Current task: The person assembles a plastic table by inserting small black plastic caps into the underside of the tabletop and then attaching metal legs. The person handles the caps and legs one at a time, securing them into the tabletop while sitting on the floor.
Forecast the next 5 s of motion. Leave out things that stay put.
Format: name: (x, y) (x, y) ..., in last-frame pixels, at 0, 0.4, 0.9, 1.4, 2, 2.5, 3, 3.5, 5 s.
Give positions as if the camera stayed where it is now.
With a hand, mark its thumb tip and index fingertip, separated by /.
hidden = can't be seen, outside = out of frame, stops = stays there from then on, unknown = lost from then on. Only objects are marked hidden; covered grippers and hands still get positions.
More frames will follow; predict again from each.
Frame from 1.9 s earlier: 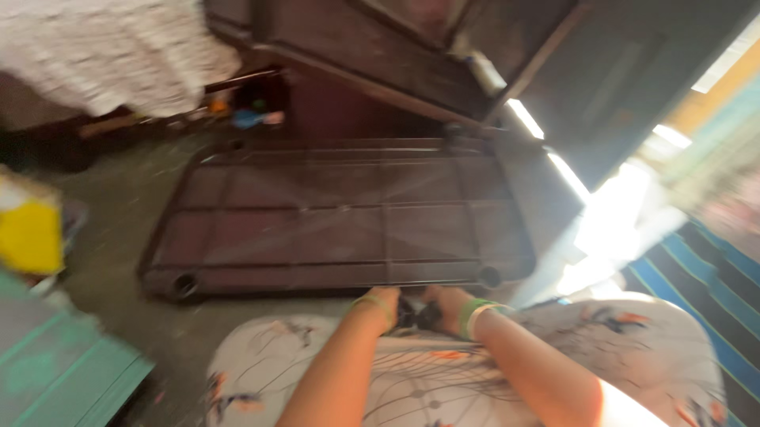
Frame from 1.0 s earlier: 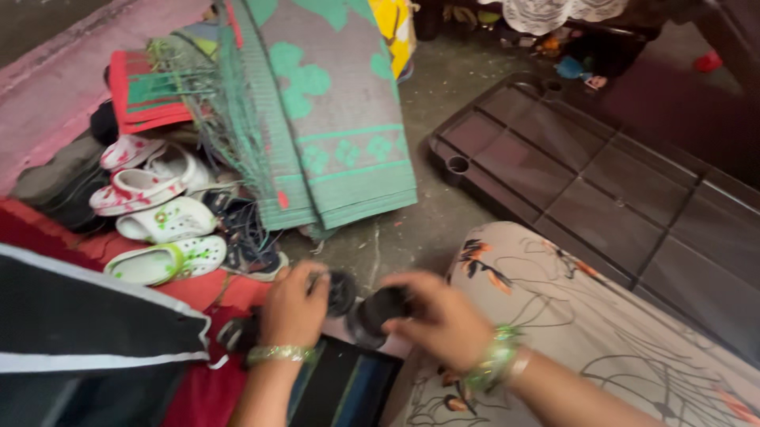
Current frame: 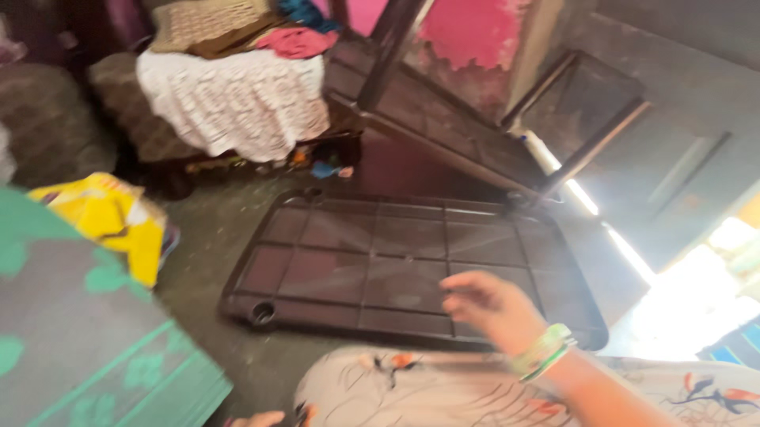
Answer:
brown plastic tabletop with legs: (433, 119) (433, 119) (433, 119) (433, 119) (465, 131) (470, 141) (501, 211) (461, 251) (451, 228)
dark brown tubular table leg: hidden hidden outside outside outside outside (420, 77) (371, 181) (372, 188)
left hand: (315, 423)/(307, 408) (414, 301)/(407, 288) (484, 161)/(487, 137) (388, 3)/outside (436, 53)/(442, 11) (499, 8)/outside (567, 72)/(583, 14) (681, 176)/(659, 117) (554, 275)/(557, 264)
right hand: (459, 306)/(449, 289) (534, 271)/(542, 255) (567, 264)/(569, 259) (542, 272)/(544, 270) (551, 269)/(551, 266) (535, 263)/(534, 260) (543, 251)/(532, 247) (520, 293)/(519, 283) (519, 267)/(516, 282)

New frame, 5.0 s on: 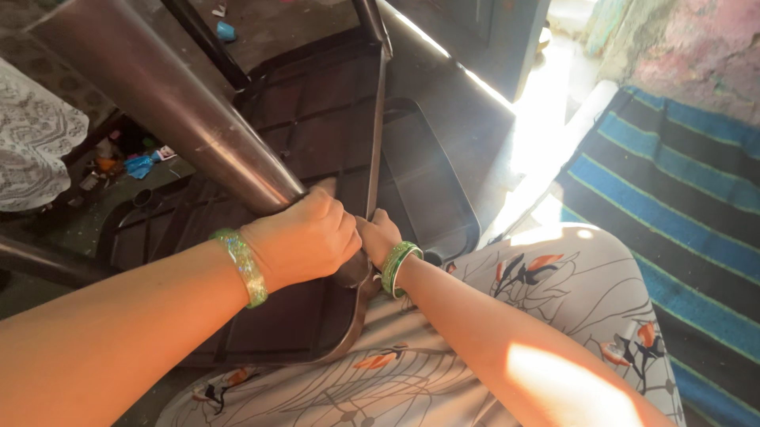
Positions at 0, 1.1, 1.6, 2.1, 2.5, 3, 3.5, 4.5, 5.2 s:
brown plastic tabletop with legs: (291, 190) (293, 182) (292, 190) (295, 182) (290, 196) (293, 196) (285, 195) (280, 204) (262, 207)
dark brown tubular table leg: (47, 263) hidden hidden hidden hidden hidden hidden (27, 267) (52, 299)
left hand: (337, 244)/(340, 227) (323, 223)/(351, 196) (312, 211)/(325, 190) (332, 220)/(348, 198) (294, 189)/(297, 172) (258, 196)/(264, 198) (225, 134)/(162, 31) (327, 175)/(312, 144) (337, 176)/(294, 157)
right hand: (352, 216)/(366, 225) (357, 209)/(367, 215) (363, 211)/(366, 222) (364, 210)/(370, 213) (366, 211)/(368, 213) (365, 213)/(364, 216) (362, 213)/(345, 176) (389, 286)/(382, 268) (363, 291)/(369, 235)

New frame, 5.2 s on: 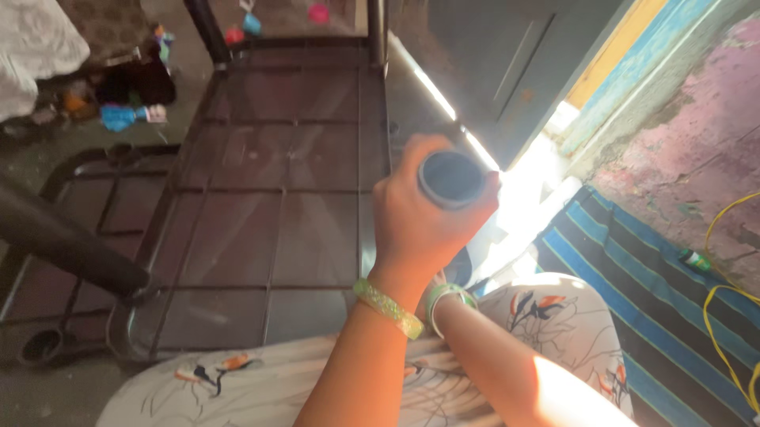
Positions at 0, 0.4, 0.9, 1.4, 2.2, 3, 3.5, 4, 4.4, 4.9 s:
brown plastic tabletop with legs: (283, 192) (300, 182) (299, 161) (301, 184) (273, 164) (301, 186) (308, 181) (311, 176) (312, 163) (304, 173)
dark brown tubular table leg: (59, 237) (84, 217) (117, 224) (61, 226) (8, 197) (65, 196) (71, 194) (56, 179) (75, 163) (48, 174)
left hand: (502, 182)/(461, 155) (455, 197)/(472, 140) (518, 199)/(493, 167) (470, 173)/(404, 131) (514, 129)/(498, 145) (220, 272)/(201, 274) (310, 281)/(272, 278) (230, 284)/(232, 283) (227, 285)/(230, 285) (150, 279)/(145, 275)
right hand: (380, 297)/(390, 244) (384, 307)/(392, 244) (395, 305)/(389, 248) (386, 276)/(392, 213) (398, 227)/(394, 188) (418, 225)/(431, 202) (411, 226)/(422, 206) (401, 234)/(409, 212) (395, 237)/(403, 214) (394, 238)/(402, 214)

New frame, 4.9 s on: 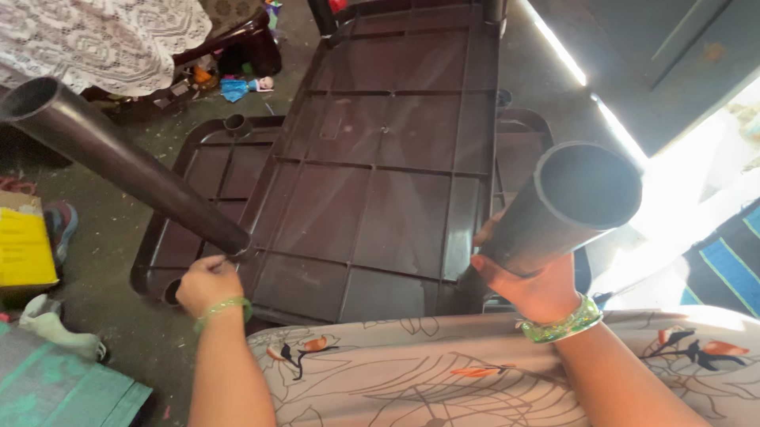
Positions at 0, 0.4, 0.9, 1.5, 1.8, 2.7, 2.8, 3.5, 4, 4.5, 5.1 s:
brown plastic tabletop with legs: (378, 168) (371, 171) (375, 167) (369, 177) (365, 177) (431, 148) (431, 149) (473, 148) (463, 135) (470, 136) (466, 144)
dark brown tubular table leg: (131, 168) (122, 170) (132, 164) (134, 162) (148, 153) (284, 166) (287, 177) (382, 205) (381, 212) (365, 209) (327, 195)
left hand: (227, 261)/(222, 256) (237, 266)/(207, 265) (228, 284)/(210, 283) (228, 249)/(224, 242) (218, 253)/(164, 251) (263, 243)/(217, 234) (270, 241)/(223, 215) (408, 247)/(413, 183) (432, 235)/(424, 231) (415, 219)/(369, 194) (351, 254)/(400, 239)
right hand: (476, 264)/(491, 236) (473, 269)/(491, 235) (474, 267)/(486, 241) (476, 247)/(493, 228) (474, 246)/(516, 222) (588, 203)/(612, 190) (583, 208)/(614, 201) (429, 322)/(424, 240) (412, 311)/(417, 233) (408, 306)/(413, 234) (409, 314)/(418, 236)

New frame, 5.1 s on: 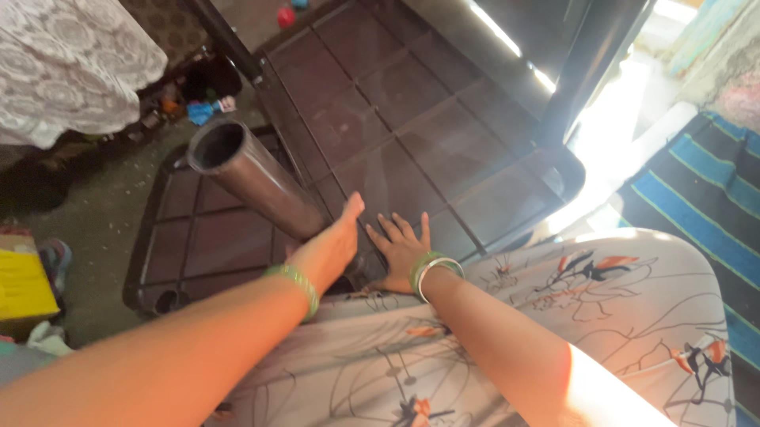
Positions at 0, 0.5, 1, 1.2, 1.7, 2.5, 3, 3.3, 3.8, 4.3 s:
brown plastic tabletop with legs: (398, 136) (405, 141) (404, 138) (411, 137) (417, 145) (416, 158) (422, 172) (420, 175) stops
dark brown tubular table leg: (273, 196) (252, 187) (243, 194) (245, 198) (263, 207) (271, 214) (284, 231) (288, 223) (284, 218) (280, 214)
left hand: (302, 245)/(346, 227) (336, 256)/(333, 246) (331, 261)/(341, 237) (341, 257)/(350, 232) (322, 263)/(320, 251) (331, 255)/(331, 240) (330, 267)/(332, 244) (338, 247)/(344, 227) (309, 268)/(305, 264) (322, 234)/(330, 216)
right hand: (367, 295)/(370, 225) (364, 295)/(372, 227) (368, 285)/(371, 229) (370, 284)/(375, 229) (380, 281)/(378, 230) (380, 278)/(380, 229) (387, 284)/(383, 235) (388, 283)/(384, 234) (387, 285)/(385, 235) (387, 277)/(384, 232)

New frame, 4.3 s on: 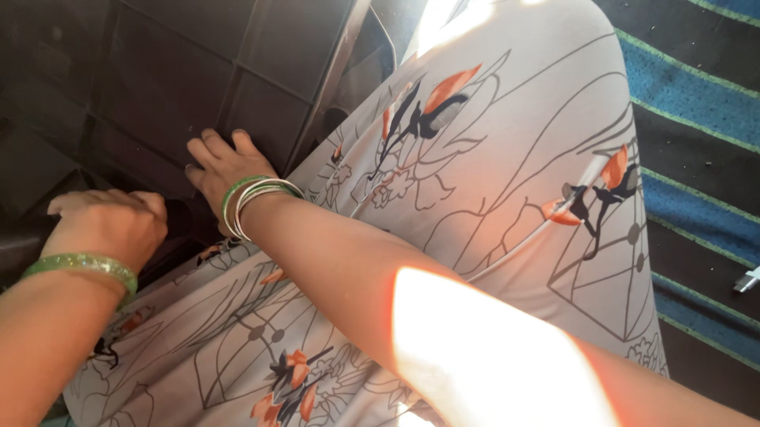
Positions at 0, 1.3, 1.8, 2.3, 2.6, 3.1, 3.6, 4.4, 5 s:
brown plastic tabletop with legs: (178, 65) outside (100, 19) (66, 36) (58, 52) (58, 45) stops
dark brown tubular table leg: (30, 243) outside outside (29, 386) (10, 354) (56, 318) (56, 316) (70, 304) (69, 300)
small clear plastic scrap: hidden hidden (215, 197) (215, 197) (215, 197) (215, 197) (152, 260) outside outside
left hand: (126, 218)/(119, 190) (163, 230)/(151, 188) (57, 302)/(51, 283) (124, 310)/(55, 292) (113, 302)/(92, 264) (138, 281)/(143, 258) (182, 249)/(165, 228) (145, 291)/(122, 270) (177, 311)/(156, 273)
right hand: (234, 219)/(194, 167) (233, 223)/(192, 163) (233, 239)/(196, 173) (219, 219)/(205, 191) (219, 215)/(215, 203) (224, 214)/(213, 206) (214, 230)/(197, 224) (208, 244)/(184, 222) (212, 243)/(185, 224)

